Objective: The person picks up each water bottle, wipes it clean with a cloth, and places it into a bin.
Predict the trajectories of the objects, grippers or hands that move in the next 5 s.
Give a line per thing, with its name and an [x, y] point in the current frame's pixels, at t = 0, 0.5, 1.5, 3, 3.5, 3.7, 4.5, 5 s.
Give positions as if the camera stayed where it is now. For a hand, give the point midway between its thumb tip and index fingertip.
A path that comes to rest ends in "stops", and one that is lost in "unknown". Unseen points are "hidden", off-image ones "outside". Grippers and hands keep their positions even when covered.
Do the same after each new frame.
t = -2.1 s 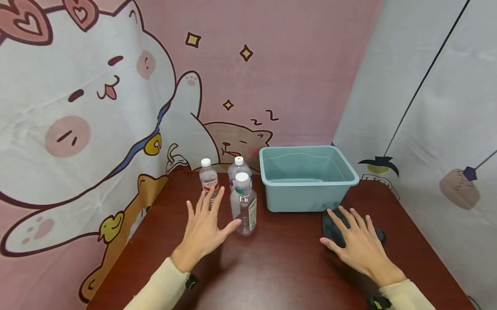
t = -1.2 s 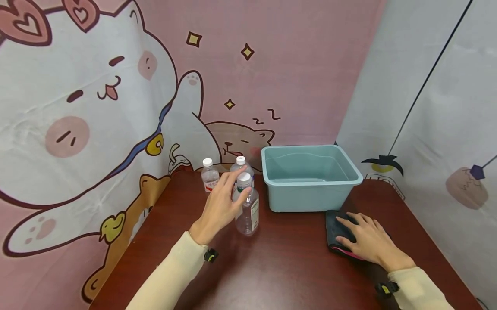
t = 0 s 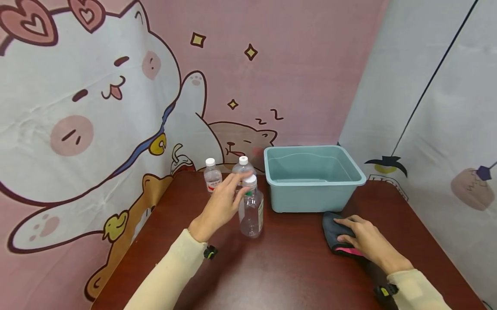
clear square plastic bottle with white cap: [251, 208] [255, 210] [269, 216] stops
dark gray and pink cloth: [344, 234] [334, 230] [311, 213] [286, 221] [292, 232] [293, 236] [294, 243] [294, 234]
left hand: [256, 181] [261, 184] [277, 191] stops
right hand: [342, 231] [332, 225] [311, 205] [285, 202] [290, 224] [289, 228] [286, 238] [291, 221]

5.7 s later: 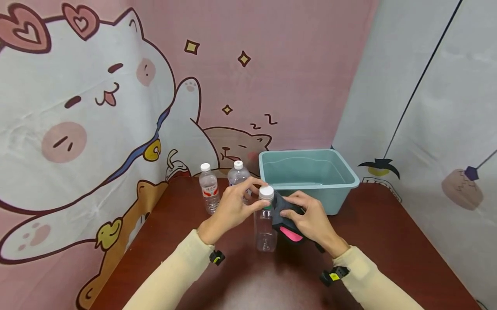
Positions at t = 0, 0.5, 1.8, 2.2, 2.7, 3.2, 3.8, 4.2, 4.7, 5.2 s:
dark gray and pink cloth: [290, 219] [284, 216] [291, 244] [291, 247] [291, 247] [290, 242] [290, 223] [287, 219] stops
right hand: [285, 207] [281, 203] [285, 236] [285, 241] [285, 242] [284, 230] [286, 214] [283, 206] [280, 200] [280, 205]

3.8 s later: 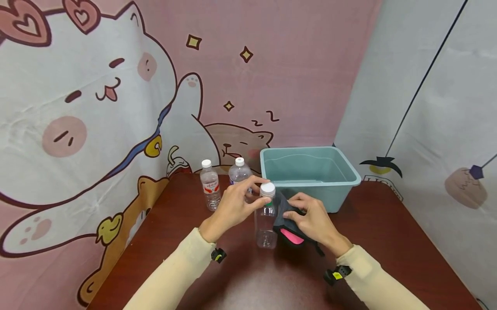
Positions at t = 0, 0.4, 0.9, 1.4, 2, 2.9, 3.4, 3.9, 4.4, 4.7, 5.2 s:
dark gray and pink cloth: [291, 220] [288, 216] [283, 212] [286, 215] [291, 224] [292, 247] [293, 246] [292, 229] [286, 215] [286, 214] [294, 214]
right hand: [287, 211] [284, 204] [281, 197] [281, 203] [288, 215] [286, 237] [285, 236] [287, 217] [281, 201] [283, 200] [292, 200]

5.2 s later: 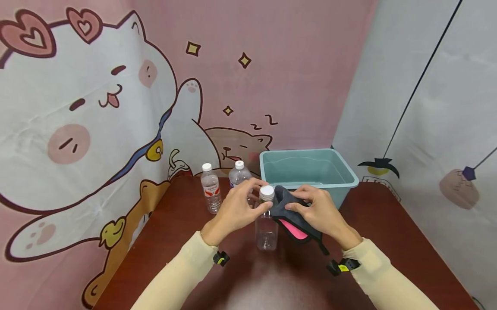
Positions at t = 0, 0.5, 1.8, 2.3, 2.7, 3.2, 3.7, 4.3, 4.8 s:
dark gray and pink cloth: [293, 215] [302, 214] [300, 212] [286, 210] [276, 215] [281, 219] [289, 224] [290, 241] [291, 242]
right hand: [291, 202] [302, 201] [300, 200] [286, 193] [275, 199] [279, 206] [285, 216] [282, 234] [283, 235]

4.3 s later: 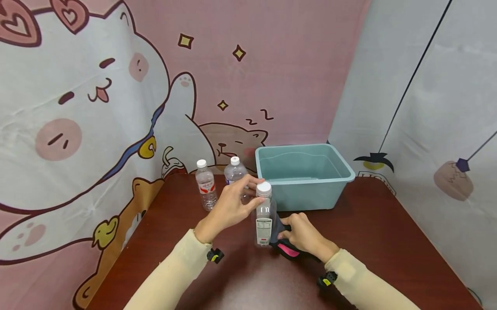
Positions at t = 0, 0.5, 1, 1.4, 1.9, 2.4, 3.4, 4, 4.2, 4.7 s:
dark gray and pink cloth: [287, 238] [288, 238] [289, 232] [290, 220] [282, 210] [281, 211] [289, 236] [289, 241] [289, 239] [289, 226]
right hand: [279, 231] [280, 232] [284, 222] [284, 211] [279, 195] [277, 199] [282, 230] [280, 232] [281, 228] [281, 217]

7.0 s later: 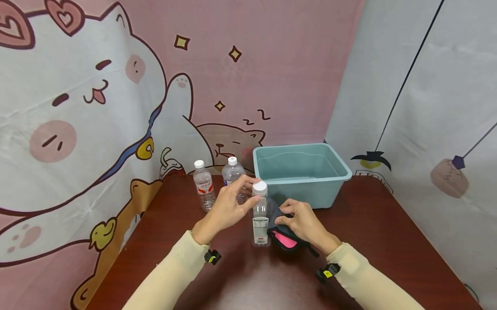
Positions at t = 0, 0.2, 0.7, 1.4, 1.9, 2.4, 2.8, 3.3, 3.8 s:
dark gray and pink cloth: [284, 226] [285, 230] [286, 240] [287, 237] [285, 225] [282, 216] [278, 212] stops
right hand: [279, 217] [279, 222] [280, 237] [279, 225] [279, 216] [276, 205] [273, 198] stops

